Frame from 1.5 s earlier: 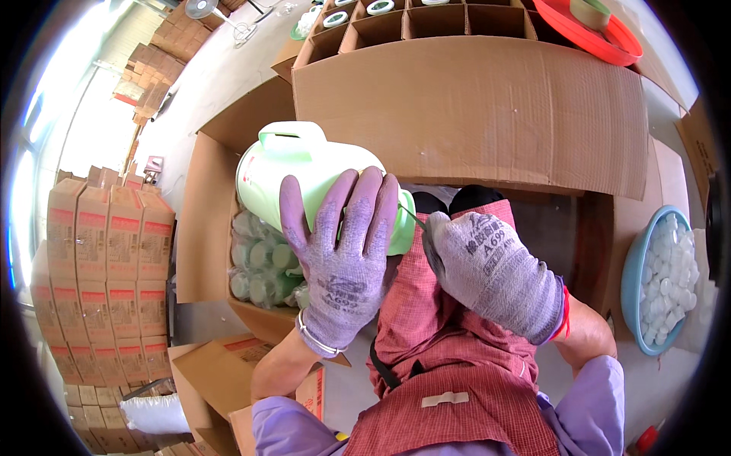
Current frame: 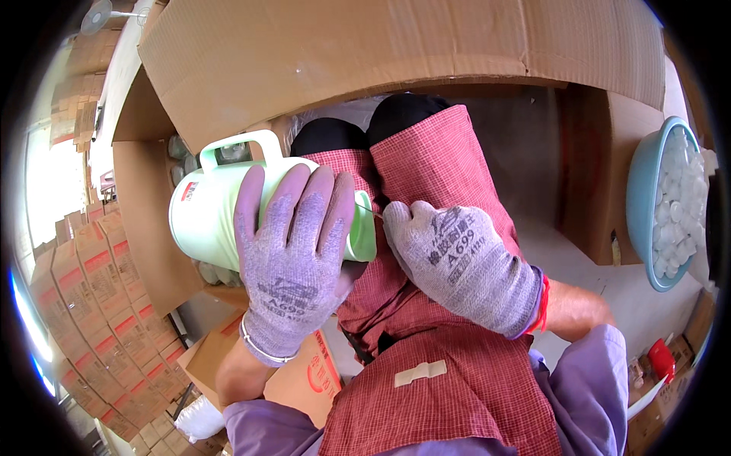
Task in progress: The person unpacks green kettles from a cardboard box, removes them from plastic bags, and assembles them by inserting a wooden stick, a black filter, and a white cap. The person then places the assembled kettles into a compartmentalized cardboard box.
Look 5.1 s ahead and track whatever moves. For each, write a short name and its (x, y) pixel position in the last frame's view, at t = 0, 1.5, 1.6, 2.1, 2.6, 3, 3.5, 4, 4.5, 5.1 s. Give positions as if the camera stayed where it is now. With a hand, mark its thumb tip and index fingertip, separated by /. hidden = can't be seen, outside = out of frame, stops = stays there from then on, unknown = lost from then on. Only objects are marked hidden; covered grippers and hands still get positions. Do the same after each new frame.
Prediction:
green kettle body: (268, 211) (279, 216) (268, 247) (254, 153) (395, 294) (401, 258) stops
wooden-handled knife: (382, 217) (414, 320) (401, 243) hidden hidden hidden hidden hidden hidden hidden
green round kettle base with black plug: hidden hidden hidden (297, 52) (381, 233) (386, 228) (257, 123) (249, 37) (254, 117) hidden
left hand: (348, 249)/(343, 183) (343, 261)/(293, 229) (309, 281)/(235, 243) (248, 262)/(213, 229) (317, 241)/(341, 216) (296, 277)/(294, 222) (238, 237)/(278, 133) (388, 170)/(342, 118) (397, 131)/(375, 75) (420, 156)/(425, 107)
right hand: (399, 238)/(410, 230) (372, 303)/(376, 320) (418, 250)/(416, 255) unknown

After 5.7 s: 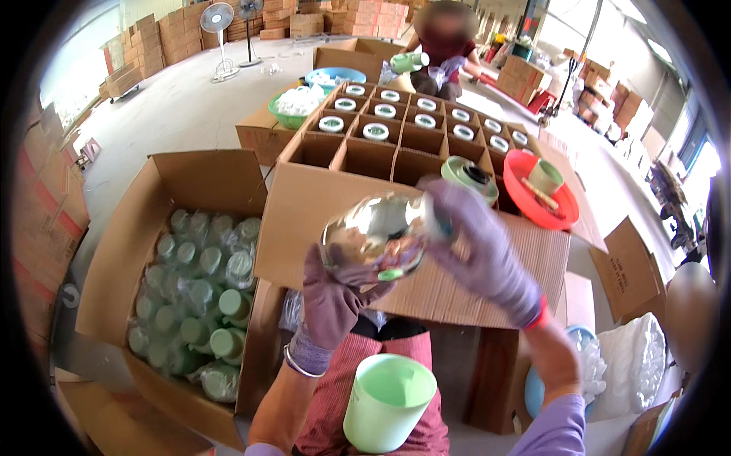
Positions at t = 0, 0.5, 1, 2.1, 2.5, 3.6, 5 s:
green kettle body: (388, 402) (388, 402) (327, 433) (344, 398) (382, 410) (383, 420) (418, 398)
green round kettle base with black plug: (469, 180) (469, 180) (469, 180) (469, 180) (469, 180) (369, 379) (469, 393)
silver glass liner: (380, 236) (366, 332) hidden (290, 373) (379, 395) hidden hidden
left hand: (311, 252)/(349, 238) (331, 308)/(340, 281) (278, 424)/(276, 400) (315, 396)/(307, 354) (378, 403)/(368, 385) (368, 410)/(376, 374) (398, 397)/(409, 380)
right hand: (431, 239)/(429, 192) (438, 376)/(423, 338) (396, 452)/(381, 411) (383, 441)/(389, 412) (487, 243)/(493, 231) (422, 331)/(411, 330) (460, 382)/(457, 356)

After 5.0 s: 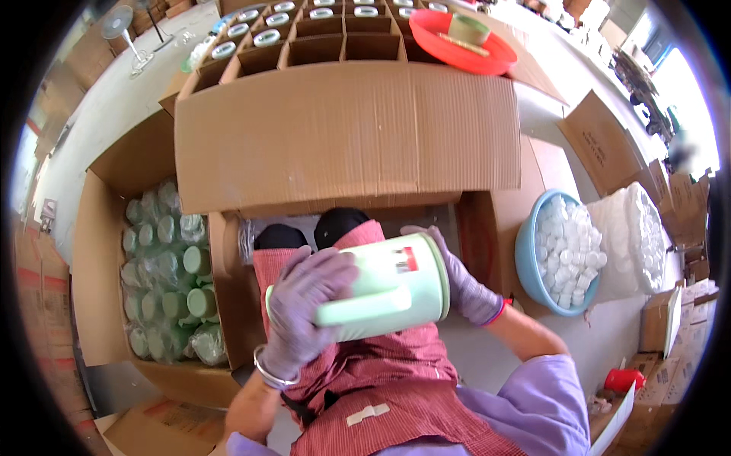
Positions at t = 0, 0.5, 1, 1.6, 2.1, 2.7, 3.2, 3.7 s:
green kettle body: (363, 290) (344, 267) (330, 248) (275, 271) (272, 271) (259, 264) (289, 263) (286, 291)
green round kettle base with black plug: (440, 277) (399, 253) (390, 232) (304, 244) (300, 248) (292, 241) (341, 236) (305, 243)
red-handled pronged wrench: (486, 42) (486, 42) (486, 42) (477, 46) (474, 48) (295, 220) (341, 206) (380, 97)
left hand: (338, 293)/(344, 270) (295, 255)/(304, 243) (281, 245)/(289, 235) (214, 265)/(215, 258) (214, 261)/(221, 259) (224, 233)/(242, 234) (230, 270)/(231, 263) (241, 271)/(231, 243)
right hand: (412, 262)/(404, 233) (400, 221)/(384, 192) (381, 205)/(366, 178) (436, 49)/(438, 41) (461, 33)/(459, 34) (317, 233)/(298, 229) (331, 222)/(334, 206) (384, 115)/(381, 105)

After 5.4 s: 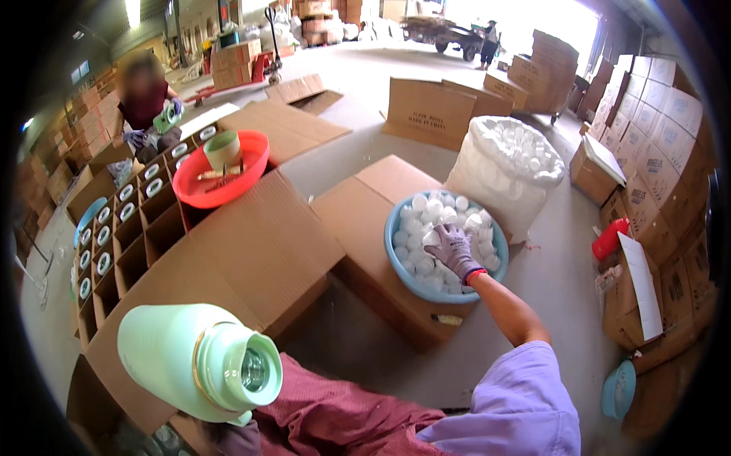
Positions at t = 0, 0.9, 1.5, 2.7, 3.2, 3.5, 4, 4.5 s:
green kettle body: (194, 363) (206, 376) (214, 335) (174, 388) (223, 423) (186, 418) (199, 408) (172, 435)
white stopper: hidden (462, 235) (299, 321) (269, 385) (292, 413) (306, 428) hidden hidden
left hand: (208, 407)/(202, 392) (208, 394)/(216, 378) (217, 392)/(222, 380) (209, 419)/(191, 401) (193, 408)/(204, 380) (188, 432)/(190, 403) (223, 422)/(207, 417) (191, 449)/(175, 454)
right hand: (428, 249)/(438, 228) (458, 239)/(468, 233) (299, 351)/(294, 290) (223, 385)/(199, 353) (182, 430)/(143, 409) (237, 446)/(180, 411) (239, 447)/(189, 383) (245, 453)/(211, 423)

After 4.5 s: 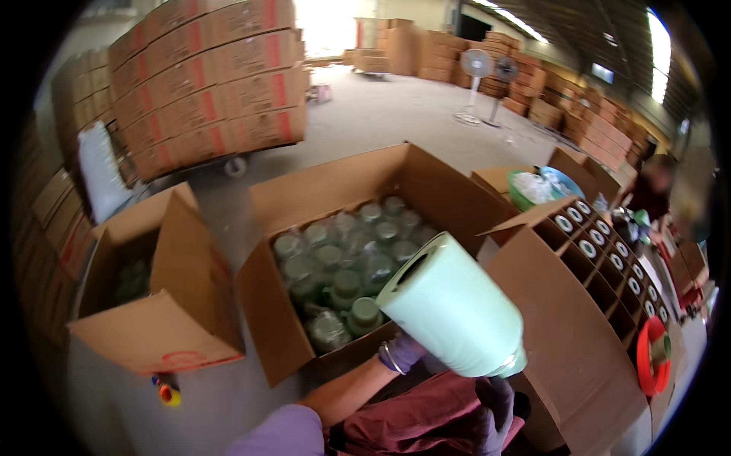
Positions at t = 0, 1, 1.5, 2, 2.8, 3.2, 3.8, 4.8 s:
green kettle body: (455, 308) (378, 332) (448, 341) (436, 320) (480, 351) (454, 402) (418, 443) (421, 444)
white stopper: hidden (420, 374) (485, 402) (466, 346) hidden hidden hidden hidden
green cup cap: (660, 348) (660, 348) (660, 348) (656, 343) (523, 409) (508, 412) (476, 430) (462, 426)
left hand: (436, 322)/(432, 301) (375, 354)/(384, 343) (430, 358)/(444, 351) (414, 349)/(427, 343) (453, 374)/(460, 363) (453, 381)/(467, 362) (436, 406)/(451, 391) (450, 403)/(461, 390)
right hand: (477, 411)/(498, 377) (432, 420)/(471, 383) (558, 402)/(574, 384) (654, 346)/(660, 344) (526, 402)/(535, 390) (527, 381)/(508, 389) (481, 426)/(474, 404) (457, 417)/(468, 397)

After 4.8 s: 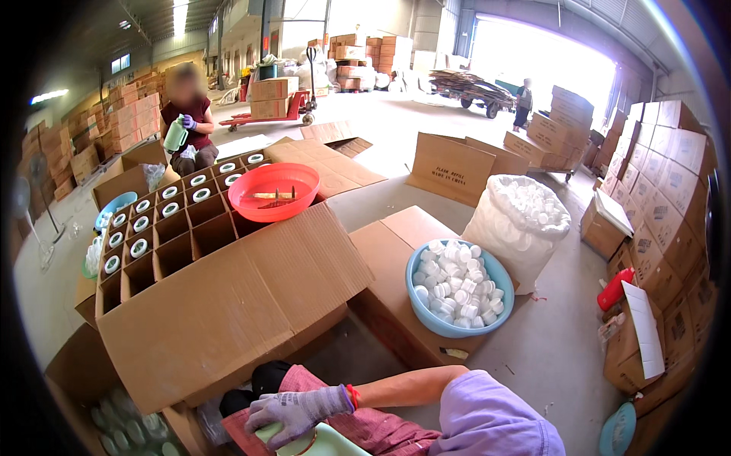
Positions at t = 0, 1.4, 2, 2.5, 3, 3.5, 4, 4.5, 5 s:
green kettle body: (326, 445) outside outside outside outside outside outside outside outside
green cup cap: (286, 437) (282, 427) (285, 421) (286, 423) (283, 424) (283, 424) (283, 424) (283, 424) outside
clear plastic bag: hidden hidden hidden hidden (125, 427) (170, 424) (183, 402) (302, 445) outside
left hand: (268, 435)/(256, 419) outside unknown
right hand: (274, 444)/(253, 430) (261, 419)/(245, 409) (250, 412)/(236, 406) (247, 412)/(231, 406) (179, 417)/(166, 406) (253, 356)/(248, 351) (267, 356)/(259, 344) (401, 452)/(393, 451) outside

